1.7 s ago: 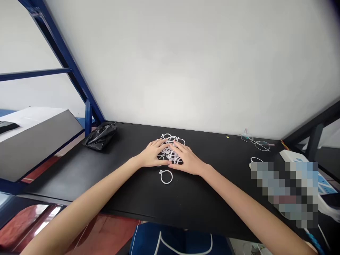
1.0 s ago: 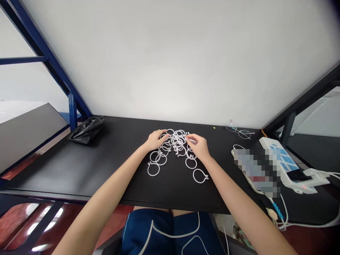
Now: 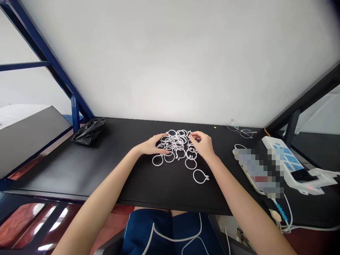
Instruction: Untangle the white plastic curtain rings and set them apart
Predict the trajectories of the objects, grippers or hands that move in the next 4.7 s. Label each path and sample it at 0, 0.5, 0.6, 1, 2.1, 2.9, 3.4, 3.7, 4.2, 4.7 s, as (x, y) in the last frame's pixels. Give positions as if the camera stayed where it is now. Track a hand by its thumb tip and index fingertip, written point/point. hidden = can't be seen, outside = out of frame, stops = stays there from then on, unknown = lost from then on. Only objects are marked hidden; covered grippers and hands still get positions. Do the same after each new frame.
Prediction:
white plastic curtain ring: hidden hidden hidden (176, 149) (173, 144) (169, 141) (169, 142) (169, 143) (171, 145) (172, 145)
left hand: (168, 152)/(167, 134) (165, 138)/(165, 135) (167, 138)/(168, 136) (185, 156)/(183, 139) (177, 149)/(177, 137) (178, 148)/(177, 138) (178, 146)/(178, 141) (179, 144)/(175, 140) (177, 148)/(170, 140) (180, 150)/(171, 141)
right hand: (190, 136)/(189, 137) (182, 146)/(181, 146) (182, 143)/(182, 143) (174, 149)/(178, 146) (177, 141)/(176, 140) (177, 144)/(174, 143) (177, 145)/(175, 143) (177, 145)/(175, 143) (177, 146)/(176, 146) (180, 137)/(186, 149)

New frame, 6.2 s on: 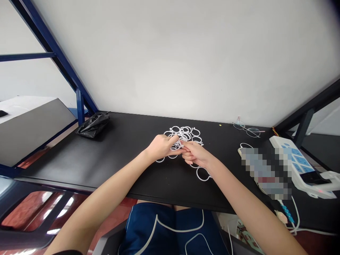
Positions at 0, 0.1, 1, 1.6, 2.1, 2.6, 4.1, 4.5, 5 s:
white plastic curtain ring: (176, 145) (176, 145) (176, 145) (175, 145) (173, 142) (143, 126) (136, 132) stops
white plastic curtain ring: (159, 158) (159, 158) (159, 158) (159, 158) (159, 158) (159, 158) (159, 158) (159, 158) (165, 152)
left hand: (185, 150)/(173, 145) (185, 150)/(173, 145) (185, 150)/(175, 143) (185, 150)/(176, 142) (182, 144)/(173, 139) (150, 126)/(142, 128) (163, 152)/(166, 137) (162, 153)/(165, 141) (168, 149)/(167, 147)
right hand: (178, 139)/(189, 150) (178, 139)/(190, 150) (178, 138)/(190, 150) (179, 137)/(190, 149) (177, 139)/(187, 150) (175, 142)/(182, 151) (180, 158)/(176, 157) (178, 154)/(178, 153) (182, 149)/(180, 149)

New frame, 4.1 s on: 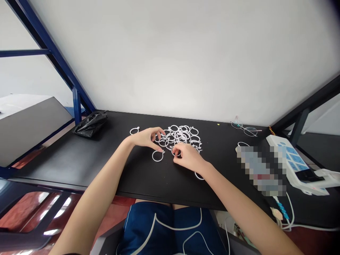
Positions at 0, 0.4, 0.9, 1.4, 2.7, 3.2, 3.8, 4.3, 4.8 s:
white plastic curtain ring: (176, 151) (178, 150) (181, 147) (182, 142) (172, 140) (170, 141) (169, 141) (169, 140) (167, 138)
white plastic curtain ring: (158, 156) (158, 156) (163, 151) (162, 151) (167, 153) stops
left hand: (161, 151)/(164, 136) (160, 152)/(163, 140) (166, 148)/(165, 147) (164, 152)/(163, 149) (170, 136)/(167, 139) (170, 135)/(168, 140) (171, 135)/(169, 141) (172, 146)/(174, 140) (172, 146)/(174, 138)
right hand: (178, 157)/(174, 156) (177, 153)/(176, 153) (180, 148)/(178, 148) (180, 143)/(179, 144) (175, 143)/(176, 138) (173, 143)/(175, 144) (174, 141)/(177, 145) (175, 140)/(177, 144) (178, 137)/(177, 140)

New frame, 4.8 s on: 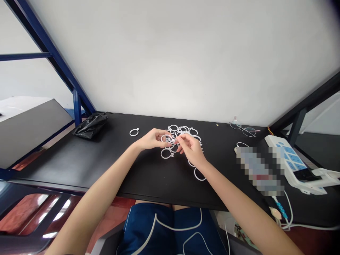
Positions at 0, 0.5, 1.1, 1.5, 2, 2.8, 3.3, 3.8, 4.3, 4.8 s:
right hand: (178, 137)/(176, 141) (175, 143)/(174, 144) (175, 144)/(173, 146) (176, 144)/(174, 145) (177, 141)/(178, 143) (178, 144)/(177, 147) (178, 143)/(176, 145) (178, 143)/(177, 146) (178, 144)/(178, 147) (179, 144)/(180, 149)

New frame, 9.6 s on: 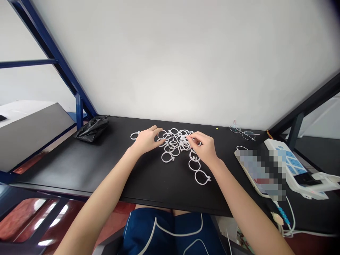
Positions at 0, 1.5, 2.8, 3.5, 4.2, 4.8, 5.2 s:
white plastic curtain ring: (161, 135) (142, 136) (140, 138) stops
white plastic curtain ring: (161, 143) (161, 143) (154, 150) (159, 150) (171, 144) (171, 147) (171, 147)
left hand: (165, 139)/(163, 132) (150, 137)/(143, 131) (157, 143)/(162, 144) (156, 147)/(157, 146) (172, 141)/(173, 138) (172, 144)/(167, 142) (172, 144)/(166, 143)
right hand: (188, 137)/(188, 141) (180, 145)/(183, 151) (177, 149)/(180, 154) (177, 149)/(180, 155) (176, 151)/(178, 155) stops

